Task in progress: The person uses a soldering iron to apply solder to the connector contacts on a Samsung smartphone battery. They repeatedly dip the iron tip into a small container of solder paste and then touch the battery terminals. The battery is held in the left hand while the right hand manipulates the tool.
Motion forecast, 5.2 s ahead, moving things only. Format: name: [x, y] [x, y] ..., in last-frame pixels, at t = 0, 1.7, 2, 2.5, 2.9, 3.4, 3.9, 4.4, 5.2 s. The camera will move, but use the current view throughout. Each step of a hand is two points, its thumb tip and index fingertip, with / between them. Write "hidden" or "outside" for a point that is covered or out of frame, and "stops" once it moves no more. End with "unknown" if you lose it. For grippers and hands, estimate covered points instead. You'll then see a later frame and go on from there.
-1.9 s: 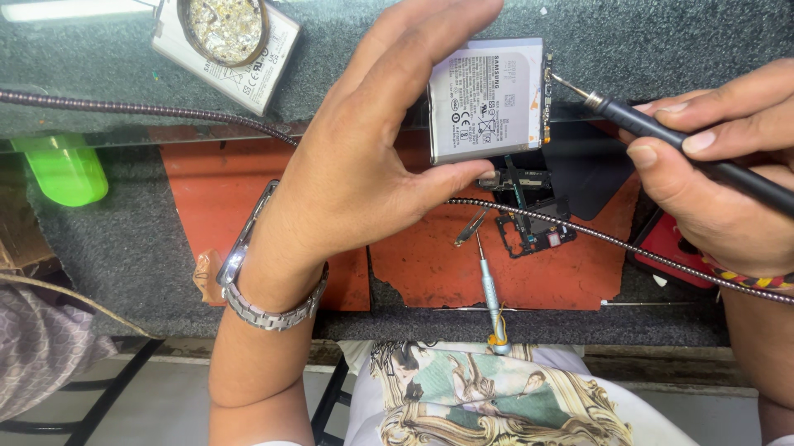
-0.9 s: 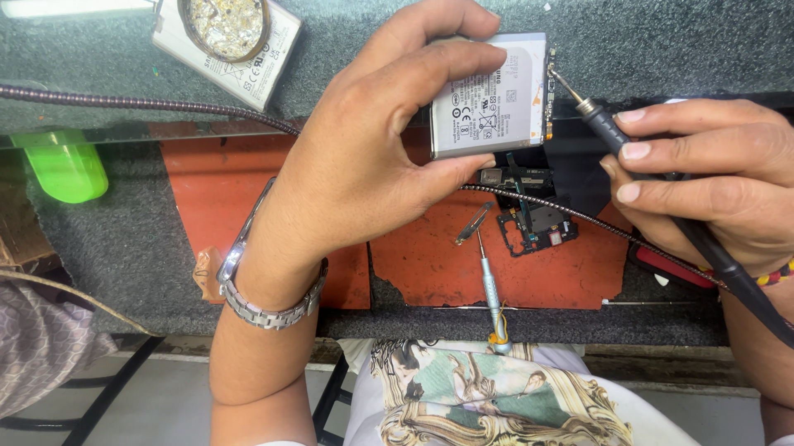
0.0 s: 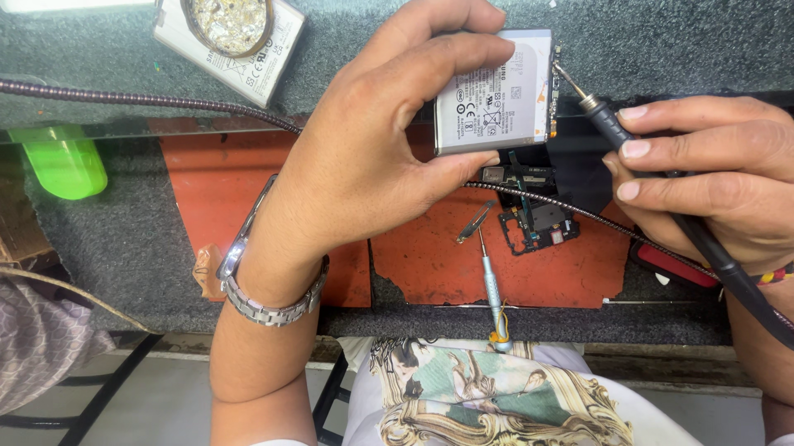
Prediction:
black soldering iron: [656, 181] [659, 182] [666, 177] [688, 146] [686, 149] [685, 149] [685, 148] [691, 148] [692, 146]
right hand: [607, 180]/[627, 188] [610, 178]/[628, 189] [615, 170]/[643, 181] [639, 139]/[662, 141] [636, 137]/[691, 139] [637, 141]/[689, 138] [639, 138]/[684, 145] stops

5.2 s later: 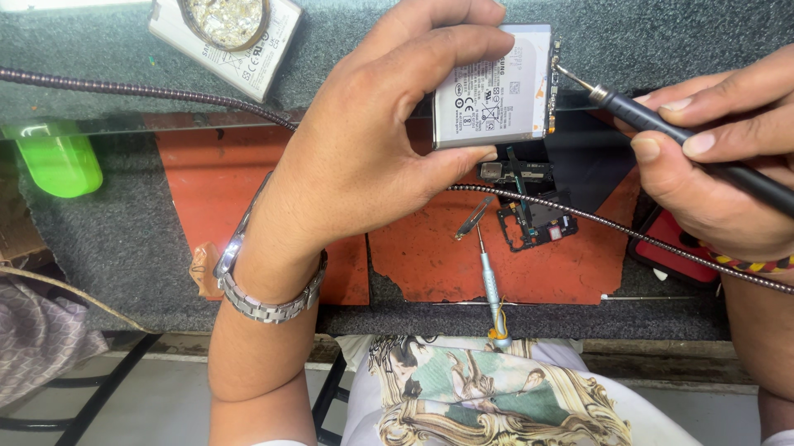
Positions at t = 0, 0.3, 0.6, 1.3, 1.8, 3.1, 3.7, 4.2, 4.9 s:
black soldering iron: [689, 141] [689, 140] [689, 138] [689, 141] [694, 139] [696, 166] [696, 167] [697, 167] [700, 135]
right hand: [641, 136]/[681, 136] [640, 130]/[685, 131] [640, 128]/[678, 133] [640, 128]/[678, 135] [649, 131]/[694, 139] [654, 166]/[710, 166] [653, 167]/[710, 168] [655, 169]/[713, 171] [659, 132]/[708, 128]

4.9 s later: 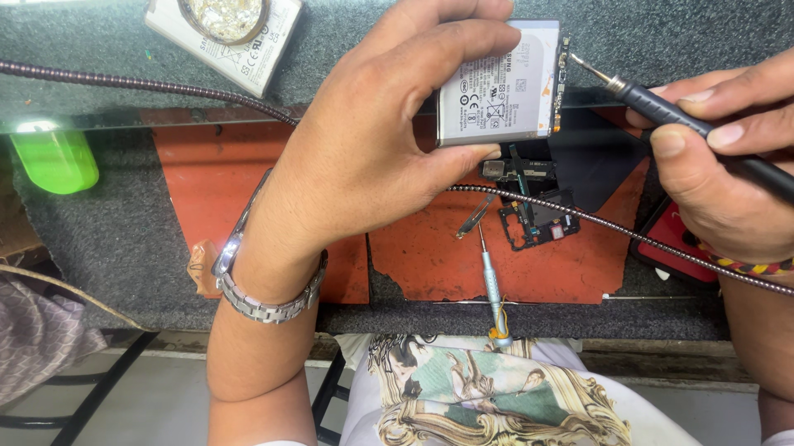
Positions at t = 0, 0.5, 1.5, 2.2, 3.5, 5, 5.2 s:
black soldering iron: [705, 134] [696, 134] [691, 142] [690, 143] [689, 143] [697, 131] [696, 131]
left hand: [481, 152]/[496, 46] [482, 152]/[497, 45] [478, 157]/outside [487, 160]/outside [488, 168]/[473, 4] [485, 161]/[493, 4] [485, 162]/[498, 5]
right hand: [663, 130]/[713, 127] [650, 124]/[683, 125] [643, 130]/[676, 137] [644, 134]/[679, 140] [645, 133]/[685, 140] [656, 122]/[703, 124] [655, 122]/[707, 123]

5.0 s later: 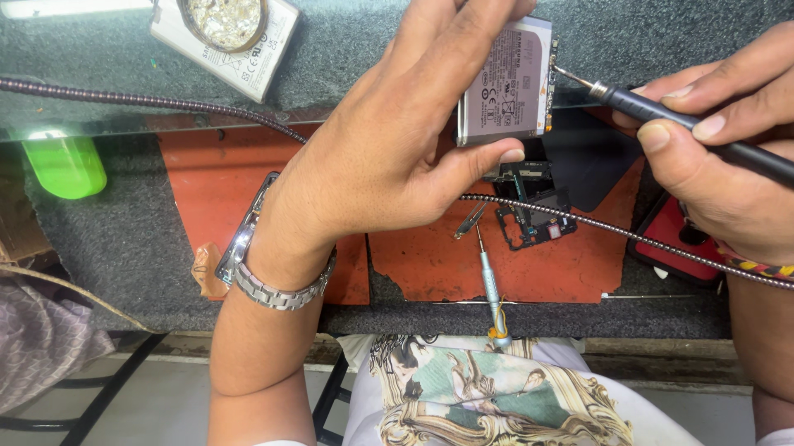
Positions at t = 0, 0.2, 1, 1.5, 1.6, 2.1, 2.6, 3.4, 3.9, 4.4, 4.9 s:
black soldering iron: [691, 130] [690, 130] [693, 125] [694, 127] [694, 127] [692, 127] [691, 129] [692, 129] [689, 130] [688, 132] [667, 171]
right hand: [650, 122]/[697, 123] [650, 122]/[701, 122] [655, 120]/[698, 120] [652, 117]/[696, 120] [654, 117]/[701, 119] [649, 119]/[694, 124] [651, 124]/[696, 125] [653, 121]/[700, 120] [651, 125]/[699, 119] [642, 124]/[682, 133] [613, 163]/[638, 172]

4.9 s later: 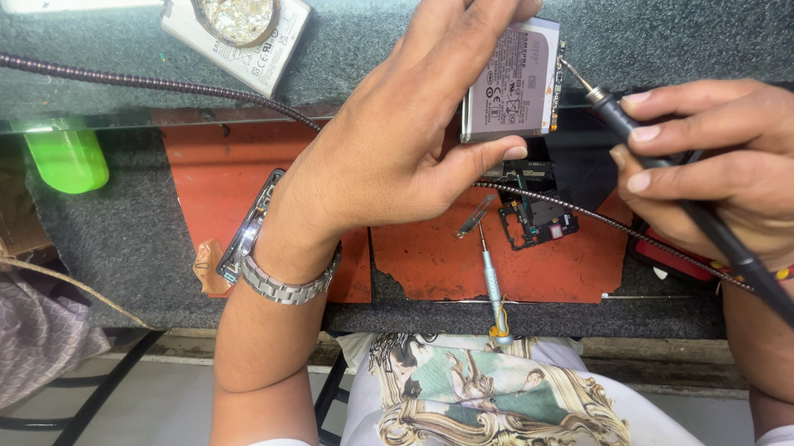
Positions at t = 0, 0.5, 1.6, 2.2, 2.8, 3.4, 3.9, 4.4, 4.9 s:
black soldering iron: [667, 172] [652, 182] [655, 178] [657, 180] [658, 181] [678, 167] [680, 162] stops
right hand: [614, 165]/[640, 174] [601, 177]/[616, 186] [604, 172]/[625, 179] [604, 175]/[623, 181] [607, 173]/[625, 182] [625, 168]/[654, 172] [627, 163]/[660, 170] [624, 158]/[656, 170] [624, 156]/[652, 168]

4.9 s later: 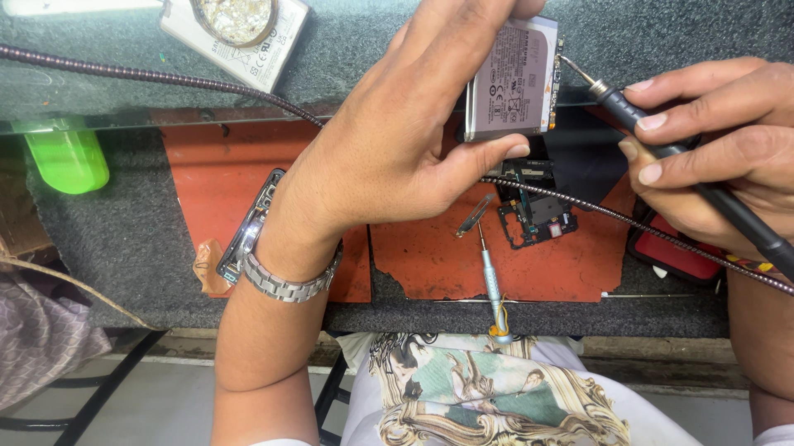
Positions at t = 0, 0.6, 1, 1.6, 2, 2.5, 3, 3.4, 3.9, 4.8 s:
silver Samsung phone battery: [510, 77] [509, 79] [506, 83] [507, 88] [508, 88] [506, 88] [506, 87] [506, 87] [507, 86] [480, 107]
black soldering iron: [676, 159] [680, 160] [667, 170] [661, 184] [661, 184] [662, 185] [662, 185] [665, 183] [665, 183] [788, 144]
left hand: [485, 155]/outside [482, 159]/[486, 2] [484, 162]/outside [486, 166]/outside [488, 166]/outside [490, 165]/outside [493, 164]/outside [494, 164]/outside [494, 166]/outside [478, 196]/outside
right hand: [623, 155]/[650, 166] [624, 155]/[659, 166] [615, 164]/[640, 175] [608, 181]/[631, 189] [611, 183]/[632, 189] [612, 188]/[634, 192] [609, 184]/[634, 191] [613, 186]/[638, 191] [610, 187]/[638, 192] [729, 179]/[736, 130]

